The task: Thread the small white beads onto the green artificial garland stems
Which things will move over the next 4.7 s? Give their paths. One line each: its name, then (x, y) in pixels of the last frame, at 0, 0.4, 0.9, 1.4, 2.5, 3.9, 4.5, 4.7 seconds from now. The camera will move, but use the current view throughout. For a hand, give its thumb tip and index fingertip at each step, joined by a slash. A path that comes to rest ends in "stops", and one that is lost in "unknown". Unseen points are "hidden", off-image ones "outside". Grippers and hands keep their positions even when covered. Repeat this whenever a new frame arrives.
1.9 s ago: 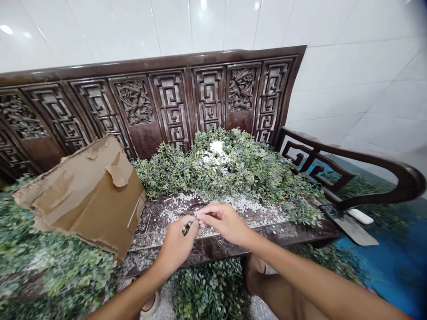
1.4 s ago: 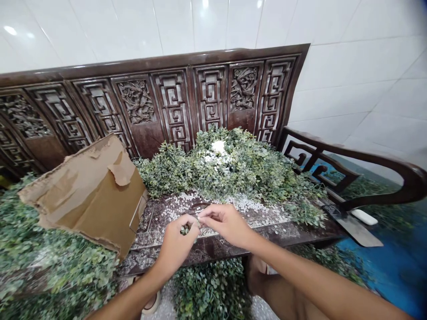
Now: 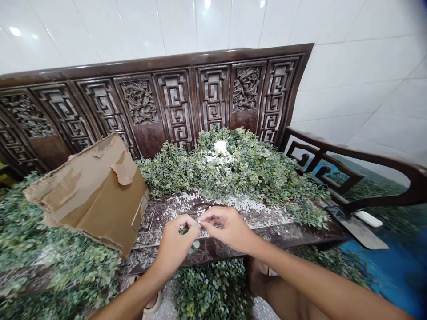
green artificial leaf sprig: (191, 238) (193, 239) (193, 242) (194, 243) (190, 239) (212, 261) (215, 271) hidden
left hand: (195, 227)/(198, 236) (195, 227)/(197, 236) (198, 225)/(198, 237) (196, 227)/(200, 238) (194, 221)/(198, 225) (217, 271)/(213, 255) (210, 282)/(215, 268) (209, 283)/(216, 270)
right hand: (203, 225)/(197, 223) (203, 225)/(197, 225) (203, 224)/(195, 225) (203, 227)/(192, 227) (200, 229)/(185, 224) (250, 190)/(248, 193) (257, 180)/(254, 182) (260, 177)/(257, 179)

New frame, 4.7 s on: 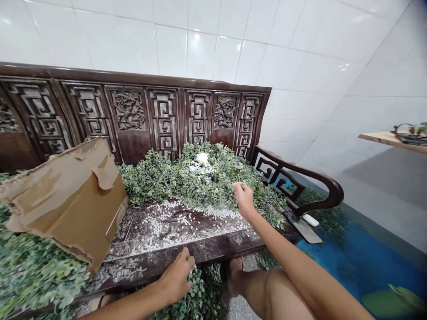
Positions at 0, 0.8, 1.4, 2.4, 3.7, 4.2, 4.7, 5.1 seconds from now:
green artificial leaf sprig: (234, 188) (187, 227) (170, 232) (173, 245) (169, 254) stops
left hand: (186, 286)/(193, 273) (187, 225)/(182, 229) (171, 236)/(166, 221) (176, 224)/(176, 231) (178, 228)/(178, 240) (177, 228)/(176, 239) stops
right hand: (234, 185)/(231, 186) (187, 246)/(178, 243) (196, 234)/(180, 229) (188, 221)/(185, 222) (182, 228)/(178, 225) stops

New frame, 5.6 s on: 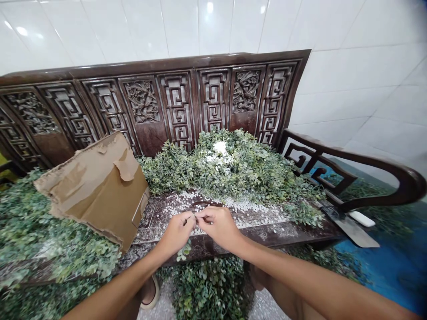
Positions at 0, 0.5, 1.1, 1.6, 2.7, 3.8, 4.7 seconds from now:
green artificial leaf sprig: (185, 246) (188, 246) (194, 242) (195, 242) (195, 240) (201, 218) (201, 218)
left hand: (194, 219)/(191, 229) (197, 216)/(193, 228) (197, 217)/(196, 226) (197, 216)/(195, 227) (199, 218)/(198, 229) (188, 237)/(199, 223) (205, 231)/(202, 219)
right hand: (200, 219)/(193, 222) (200, 219)/(192, 220) (200, 215)/(195, 221) (200, 214)/(197, 218) (200, 217)/(199, 222) (205, 209)/(204, 212) (206, 225)/(209, 228)

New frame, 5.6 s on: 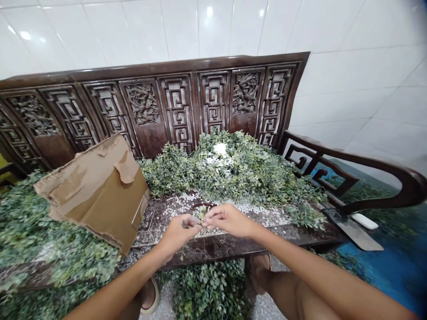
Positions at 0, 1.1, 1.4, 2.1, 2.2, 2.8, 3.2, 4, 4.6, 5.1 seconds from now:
green artificial leaf sprig: (199, 219) (198, 221) (198, 221) (197, 222) (197, 223) (197, 223) (197, 225) (188, 223) (189, 215) (184, 216)
left hand: (203, 226)/(201, 226) (204, 223)/(202, 229) (202, 223)/(202, 231) (200, 225)/(201, 230) (199, 225)/(201, 230) (201, 223)/(204, 226) (201, 224)/(201, 230) (190, 212)/(187, 218) (201, 222)/(195, 220) (196, 215)/(187, 215)
right hand: (205, 223)/(203, 223) (203, 219)/(204, 222) (203, 221)/(201, 225) (203, 222)/(200, 228) (203, 222)/(200, 228) (205, 222)/(200, 228) (205, 224)/(202, 233) (216, 232)/(213, 229) (212, 226)/(206, 225) (195, 227)/(198, 222)

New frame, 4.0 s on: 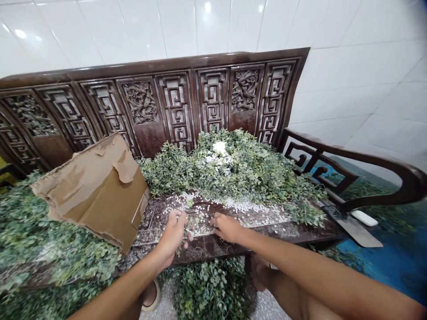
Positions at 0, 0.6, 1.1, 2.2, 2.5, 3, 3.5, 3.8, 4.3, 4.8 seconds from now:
green artificial leaf sprig: (187, 222) (188, 214) (183, 215) (186, 218) stops
left hand: (189, 211)/(186, 217) (200, 220)/(194, 218) (195, 214)/(186, 214) (200, 220)/(198, 225) (199, 223)/(196, 229) (197, 223)/(193, 228) stops
right hand: (216, 231)/(212, 227) (211, 224)/(205, 223) (194, 225)/(197, 221) (199, 215)/(199, 220) (198, 217)/(199, 223) (197, 218)/(196, 224) stops

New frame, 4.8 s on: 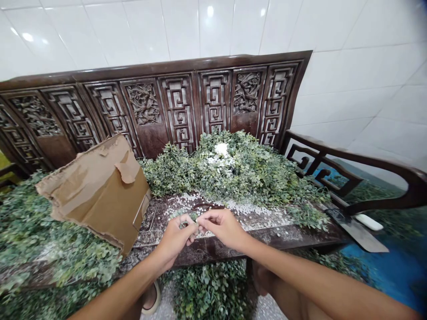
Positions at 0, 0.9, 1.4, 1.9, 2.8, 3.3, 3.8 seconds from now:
green artificial leaf sprig: (187, 220) (188, 222) (188, 227) (196, 256) hidden hidden hidden
green artificial leaf sprig: hidden hidden hidden hidden (237, 203) (219, 212) (208, 227)
left hand: (198, 226)/(194, 231) (202, 224)/(196, 230) (207, 234)/(203, 238) (203, 281)/(201, 270) (191, 294)/(207, 292) (216, 249)/(212, 239) (212, 225)/(213, 231)
right hand: (199, 221)/(197, 226) (201, 222)/(195, 225) (200, 230)/(199, 233) (237, 207)/(235, 200) (244, 202)/(243, 209) (222, 217)/(226, 222) (210, 244)/(216, 243)

